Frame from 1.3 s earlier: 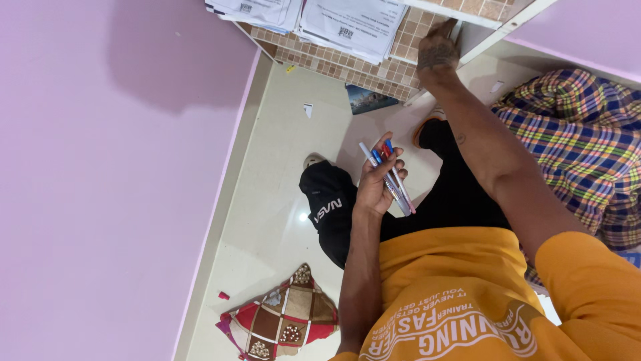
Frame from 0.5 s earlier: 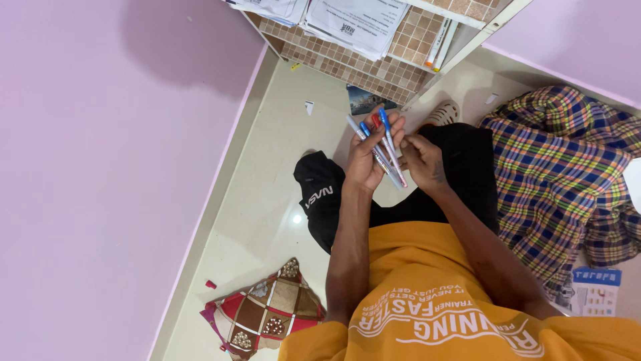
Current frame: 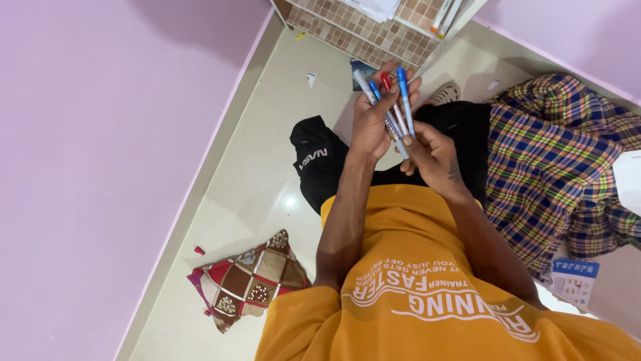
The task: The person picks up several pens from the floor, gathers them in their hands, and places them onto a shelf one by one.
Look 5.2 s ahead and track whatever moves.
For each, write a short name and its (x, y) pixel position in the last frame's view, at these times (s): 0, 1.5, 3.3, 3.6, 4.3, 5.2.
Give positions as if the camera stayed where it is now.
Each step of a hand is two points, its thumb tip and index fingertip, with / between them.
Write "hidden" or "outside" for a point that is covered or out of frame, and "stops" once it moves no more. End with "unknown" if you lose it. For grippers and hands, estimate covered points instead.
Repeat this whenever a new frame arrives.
bunch of blue and red capped pens: (397, 103) (375, 88) (387, 81) (387, 82) (389, 84) (404, 80)
grey pen: (381, 113) (361, 96) (375, 92) (376, 92) (376, 87) (393, 89)
left hand: (395, 87)/(393, 62) (375, 69)/(362, 44) (388, 64)/(373, 46) (389, 65)/(376, 47) (387, 63)/(384, 43) (409, 75)/(419, 63)
right hand: (406, 137)/(400, 126) (436, 45)/(454, 4) unknown

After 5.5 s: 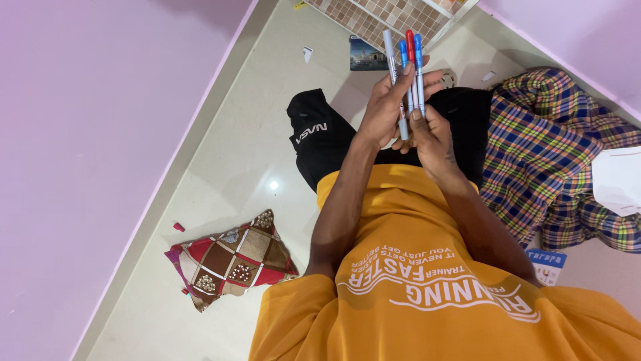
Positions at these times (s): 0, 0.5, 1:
bunch of blue and red capped pens: (413, 74) (430, 67) (440, 62)
left hand: (407, 67)/(427, 57) (396, 68)/(420, 54) (387, 59)/(406, 69)
right hand: (417, 111)/(402, 118) (427, 105)/(410, 107) (435, 105)/(420, 110)

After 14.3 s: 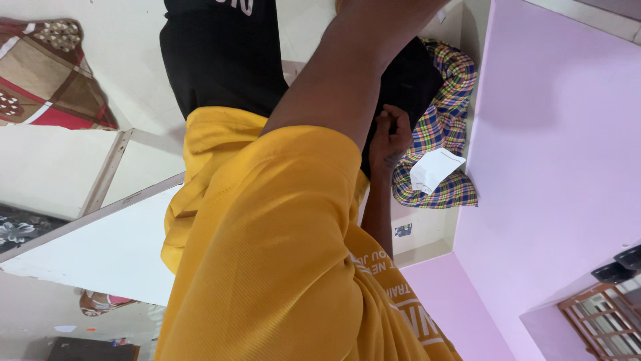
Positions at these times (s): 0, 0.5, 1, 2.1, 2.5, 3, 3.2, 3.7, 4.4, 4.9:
white marker with orange tip: hidden hidden outside (486, 66) (501, 85) (519, 90) (537, 81) (498, 74) (539, 135) (541, 128)
white marker with yellow tip: hidden hidden (561, 21) (517, 115) (514, 117) (528, 117) (532, 107) (568, 78) (549, 114) (538, 136)
right hand: (386, 113)/(386, 108) (387, 110)/(384, 106) (429, 96)/(443, 81) (576, 142)/(567, 94) (585, 154)/(588, 101) (623, 124)/(597, 85) (626, 94)/(585, 72) (615, 85)/(577, 71) (615, 140)/(605, 100) (596, 144)/(571, 94)

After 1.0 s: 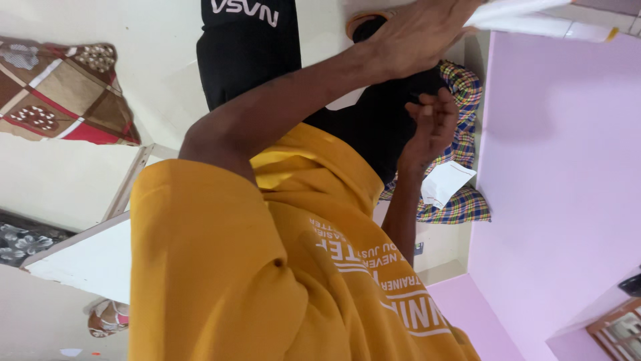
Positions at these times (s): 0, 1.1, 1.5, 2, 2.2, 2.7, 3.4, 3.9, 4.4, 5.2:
white marker with orange tip: (516, 8) (476, 74) (491, 90) (509, 93) (523, 83) (487, 80) (532, 132) (534, 126) (551, 104) (451, 84)
white marker with yellow tip: (546, 27) (512, 117) (511, 119) (523, 118) (523, 107) (561, 79) (543, 113) (534, 134) (515, 130) (458, 109)
left hand: (469, 39)/(470, 13) (416, 83)/(451, 88) (410, 94)/(453, 95) (424, 102)/(467, 97) (450, 103)/(474, 95) (424, 107)/(442, 102) (454, 141)/(470, 125) (462, 142)/(474, 120) (485, 128)/(495, 99) (435, 134)/(428, 124)
right hand: (429, 106)/(442, 91) (576, 138)/(560, 93) (585, 149)/(581, 98) (615, 117)/(584, 82) (608, 89)/(568, 72) (607, 81)/(568, 71) (611, 133)/(594, 95) (592, 138)/(560, 93) (605, 144)/(548, 93) (620, 137)/(582, 96)

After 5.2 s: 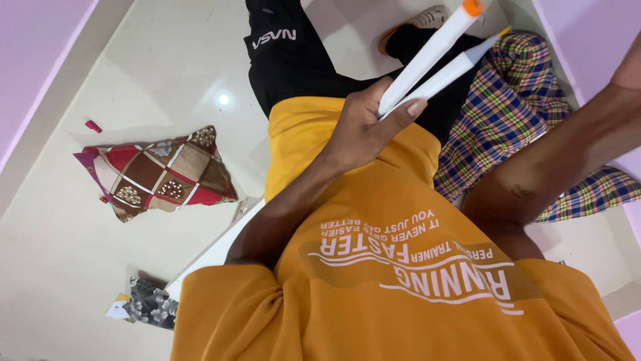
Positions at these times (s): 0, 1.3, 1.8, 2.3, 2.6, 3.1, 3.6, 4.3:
white marker with orange tip: (429, 57) (457, 44) (414, 68) (457, 69) (469, 68) (472, 70) (432, 67) (437, 75)
white marker with yellow tip: (446, 76) (506, 51) (518, 62) (530, 72) (528, 86) (533, 94) (544, 99) (552, 124)
white marker cap: hidden hidden (398, 135) (443, 115) (451, 114) (452, 115) (444, 90) (439, 107)
left hand: (428, 107)/(426, 101) (449, 81)/(455, 84) (410, 112)/(420, 123) (438, 116)/(455, 107) (442, 119)/(458, 106) (441, 121)/(461, 107) (440, 101)/(462, 94) (466, 129)/(466, 108)
right hand: outside/(596, 7) (523, 28)/(468, 45) (619, 27)/(564, 46) (599, 30)/(540, 67) (602, 53)/(545, 76) (612, 72)/(561, 76) (631, 104)/(568, 85) (631, 166)/(576, 118)

